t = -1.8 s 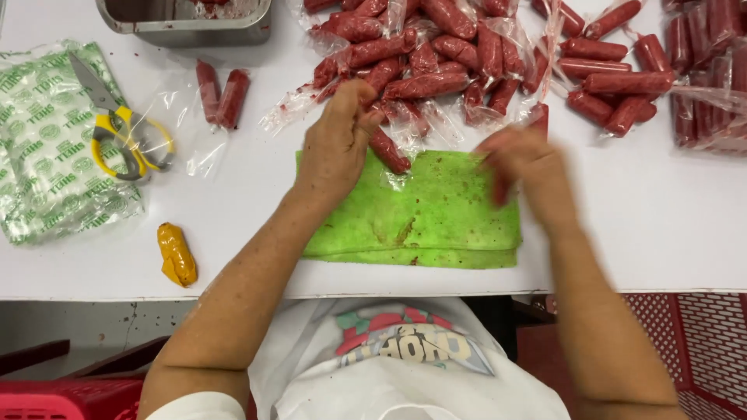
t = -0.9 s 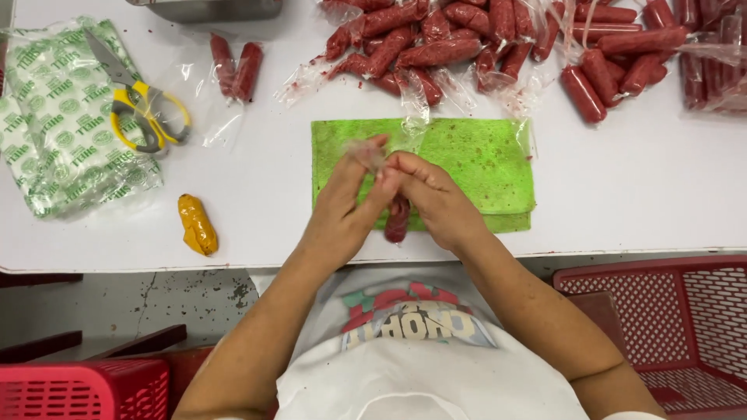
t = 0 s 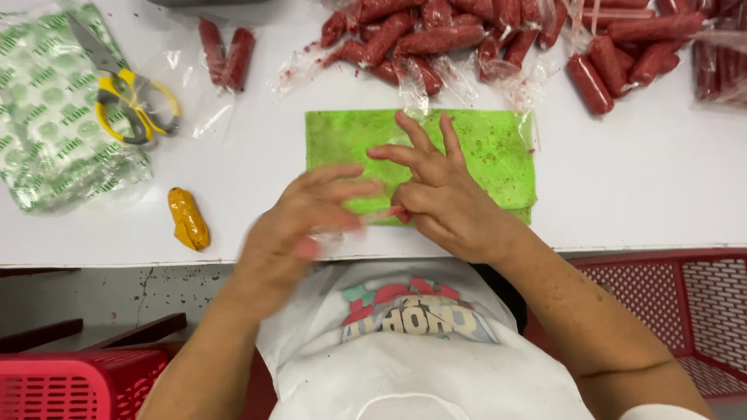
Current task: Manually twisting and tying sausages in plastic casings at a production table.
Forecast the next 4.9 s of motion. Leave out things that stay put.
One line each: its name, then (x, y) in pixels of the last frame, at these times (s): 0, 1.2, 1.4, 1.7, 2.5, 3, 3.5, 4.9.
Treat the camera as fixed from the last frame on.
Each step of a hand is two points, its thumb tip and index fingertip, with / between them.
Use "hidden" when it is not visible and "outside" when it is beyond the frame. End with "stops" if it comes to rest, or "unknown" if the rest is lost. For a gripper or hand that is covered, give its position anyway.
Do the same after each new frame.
red sausage in plastic casing: (403, 212) (408, 159) (416, 198) (411, 199) (412, 187) (490, 153) (569, 119) (569, 119)
red sausage in plastic casing: hidden hidden hidden hidden hidden (426, 71) (416, 125) (422, 255)
left hand: (313, 248)/(363, 234) (402, 164)/(408, 182) (414, 190)/(404, 205) (430, 220)/(403, 192) (423, 181)/(426, 173) (402, 98)/(432, 87) outside (407, 303)/(406, 302)
right hand: (407, 198)/(404, 220) (415, 161)/(412, 168) (422, 207)/(417, 212) (415, 207)/(410, 204) (401, 182)/(400, 172) (605, 48)/outside (462, 76)/(466, 95) (429, 299)/(422, 306)

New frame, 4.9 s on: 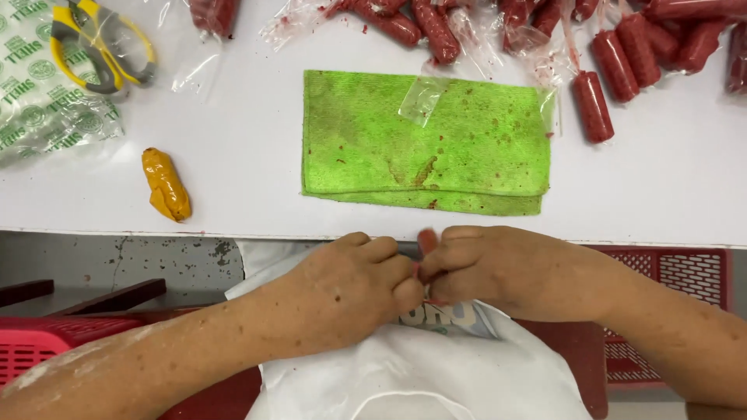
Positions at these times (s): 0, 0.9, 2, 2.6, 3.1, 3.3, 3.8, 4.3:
yellow tape-wrapped tool: (166, 184) (166, 184) (356, 94) (393, 122) (408, 115) (419, 119) (298, 54) (298, 54)
red sausage in plastic casing: (427, 247) (369, 130) (422, 119) (429, 119) (439, 118) (442, 115) (438, 142) (428, 123)
left hand: (407, 297)/(405, 295) (417, 168)/(415, 187) (379, 118)/(350, 94) (397, 154)/(402, 68) (408, 139)/(398, 124) (419, 138)/(405, 129) (451, 177)/(439, 126) (419, 118)/(408, 75)
right hand: (434, 297)/(425, 304) (410, 133)/(407, 129) (441, 105)/(444, 100) (453, 108)/(456, 110) (455, 111)/(454, 116) (449, 116)/(447, 116) (450, 141)/(439, 145) (411, 131)/(444, 101)

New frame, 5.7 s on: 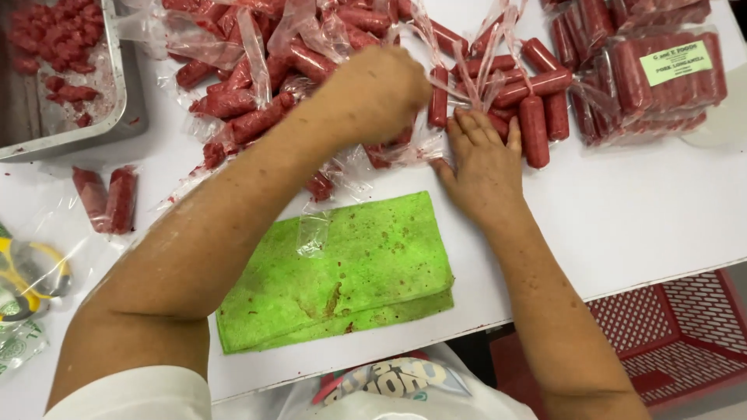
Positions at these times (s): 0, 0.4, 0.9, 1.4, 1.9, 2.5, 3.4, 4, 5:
red sausage in plastic casing: (444, 39) (444, 39) (396, 4) (378, 52) (328, 275) (292, 325) (331, 298) (283, 341) (317, 293)
heap of red sausages in loose casings: (286, 70) (279, 58) (232, 46) (226, 67) (202, 67) stops
left hand: (388, 105)/(397, 118) (349, 132)/(351, 127) (276, 155)/(280, 152) (277, 161)/(309, 125) (312, 226)/(332, 192) (290, 239)/(288, 270) (309, 367)/(322, 373) (330, 332)/(346, 341) (280, 296)/(296, 316)
right hand: (433, 158)/(451, 118) (423, 172)/(454, 119) (397, 2)/outside (384, 65)/outside (347, 285)/(364, 216) (332, 275)/(334, 285) (313, 363)/(317, 355) (333, 311)/(326, 303) (340, 283)/(346, 275)

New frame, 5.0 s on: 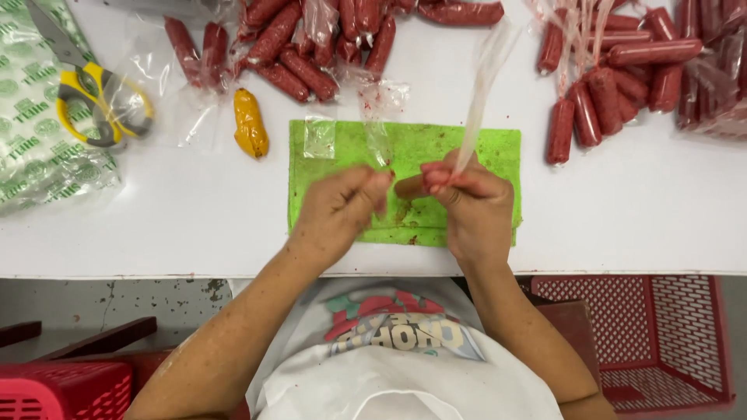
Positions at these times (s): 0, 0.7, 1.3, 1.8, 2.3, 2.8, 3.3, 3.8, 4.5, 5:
red sausage in plastic casing: (413, 187) (404, 209) (339, 193) (264, 207) (192, 198) (161, 177) (282, 135) (403, 183) (392, 196) (391, 186)
left hand: (386, 174)/(383, 206) (414, 219)/(418, 206) (362, 196)/(325, 215) (292, 208)/(295, 172) (207, 187)/(230, 116) (176, 176)/(183, 167) (223, 91)/(254, 118) (375, 250)/(382, 268) (374, 193)/(376, 193) (406, 217)/(389, 195)
right hand: (432, 185)/(443, 178) (484, 235)/(511, 193) (383, 182)/(383, 198) (259, 183)/(265, 192) (206, 146)/(231, 143) outside (310, 128)/(324, 158) (374, 239)/(364, 235) (399, 200)/(393, 204) (390, 197)/(381, 177)

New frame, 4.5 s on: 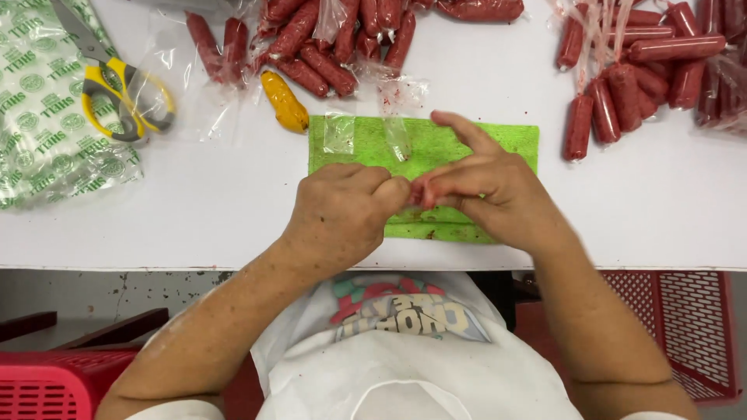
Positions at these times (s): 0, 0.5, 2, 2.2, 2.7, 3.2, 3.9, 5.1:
red sausage in plastic casing: (480, 9) (480, 9) (476, 87) (411, 183) (396, 205) (412, 199) (398, 185) (396, 137)
left hand: (400, 190)/(401, 191) (429, 214)/(412, 192) (473, 104)/(465, 72) (392, 206)/(377, 167) (388, 150)/(391, 110) (462, 94)/(446, 128) (358, 231)/(385, 265) (416, 173)/(418, 192)
right hand: (426, 198)/(420, 201) (415, 194)/(406, 175) (520, 134)/(477, 93) (519, 99)/(496, 106) (422, 140)/(392, 147) (420, 179)/(414, 198) (372, 240)/(371, 233) (410, 156)/(412, 158)

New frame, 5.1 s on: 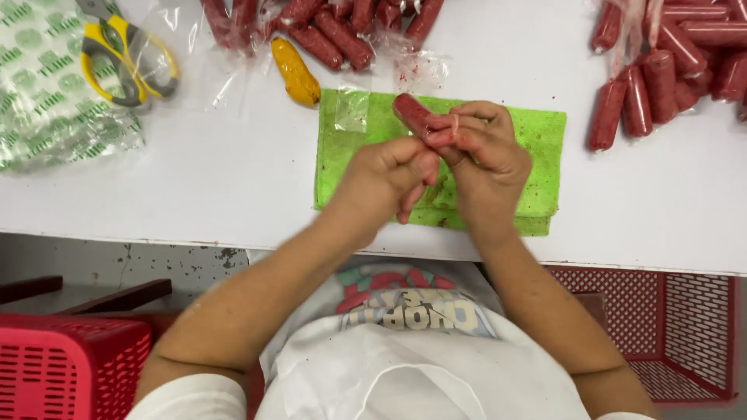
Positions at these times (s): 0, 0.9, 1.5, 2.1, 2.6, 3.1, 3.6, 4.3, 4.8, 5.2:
red sausage in plastic casing: (416, 117) (426, 168) (473, 166) (560, 29) stops
red sausage in plastic casing: hidden (427, 14) (427, 14) (446, 146) (434, 188) (428, 322) (397, 127) (412, 178) (421, 162) (430, 173)
left hand: (434, 156)/(435, 177) (442, 215)/(393, 146) (434, 74)/(445, 81) outside (356, 145)/(384, 176) (421, 290)/(420, 278) (429, 168)/(433, 179) (418, 190)/(396, 181) (433, 154)/(443, 150) (412, 54)/(417, 64)
right hand: (431, 138)/(432, 140) (424, 173)/(437, 160) (471, 124)/(456, 137) (468, 59)/(458, 51) (432, 190)/(430, 186) (470, 335)/(457, 333) (420, 139)/(418, 137) (414, 185)/(407, 176) (415, 160)/(423, 168) (414, 123)/(405, 143)

